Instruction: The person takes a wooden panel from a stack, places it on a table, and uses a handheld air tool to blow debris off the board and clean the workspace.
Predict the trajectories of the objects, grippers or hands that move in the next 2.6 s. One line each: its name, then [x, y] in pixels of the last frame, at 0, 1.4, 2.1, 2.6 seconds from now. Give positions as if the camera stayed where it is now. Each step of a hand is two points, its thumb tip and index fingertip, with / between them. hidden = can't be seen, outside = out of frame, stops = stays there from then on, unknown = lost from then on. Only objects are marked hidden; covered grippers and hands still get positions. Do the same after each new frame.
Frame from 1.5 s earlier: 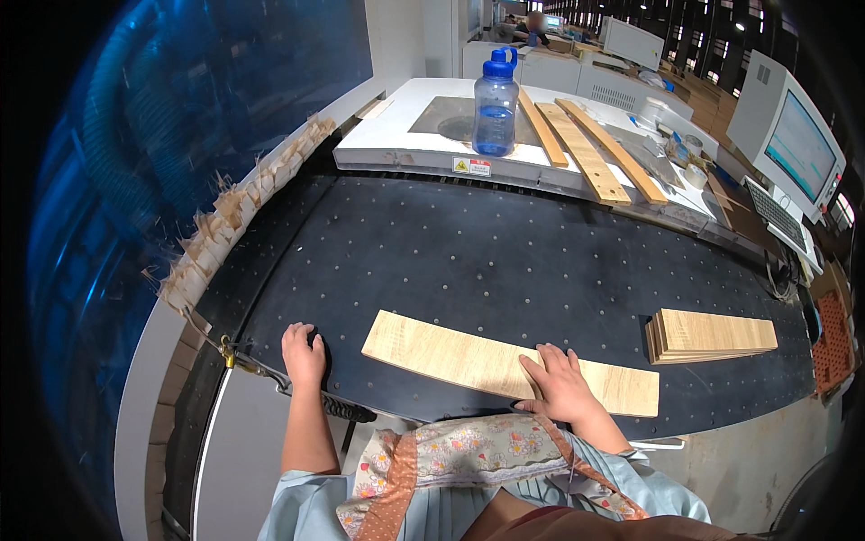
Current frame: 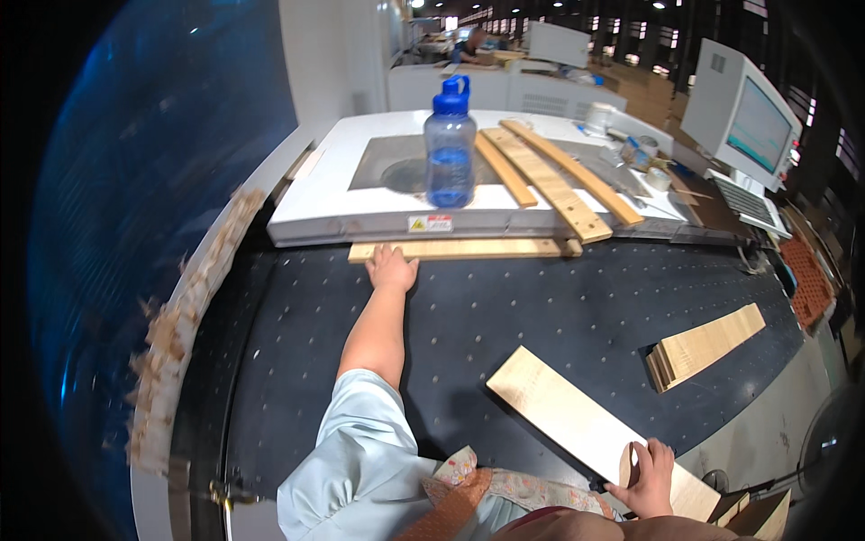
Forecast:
plain light wooden panel: [595, 433] [407, 291] [394, 280] [385, 264]
light wooden panel with drilled holes: [465, 249] [393, 421] [408, 427] [408, 427]
left hand: [414, 263]/[395, 250] [343, 479]/[317, 453] [418, 314]/[413, 291] [405, 279]/[398, 271]
right hand: [607, 489]/[636, 447] [415, 318]/[407, 290] [605, 446]/[617, 424] [611, 455]/[624, 437]

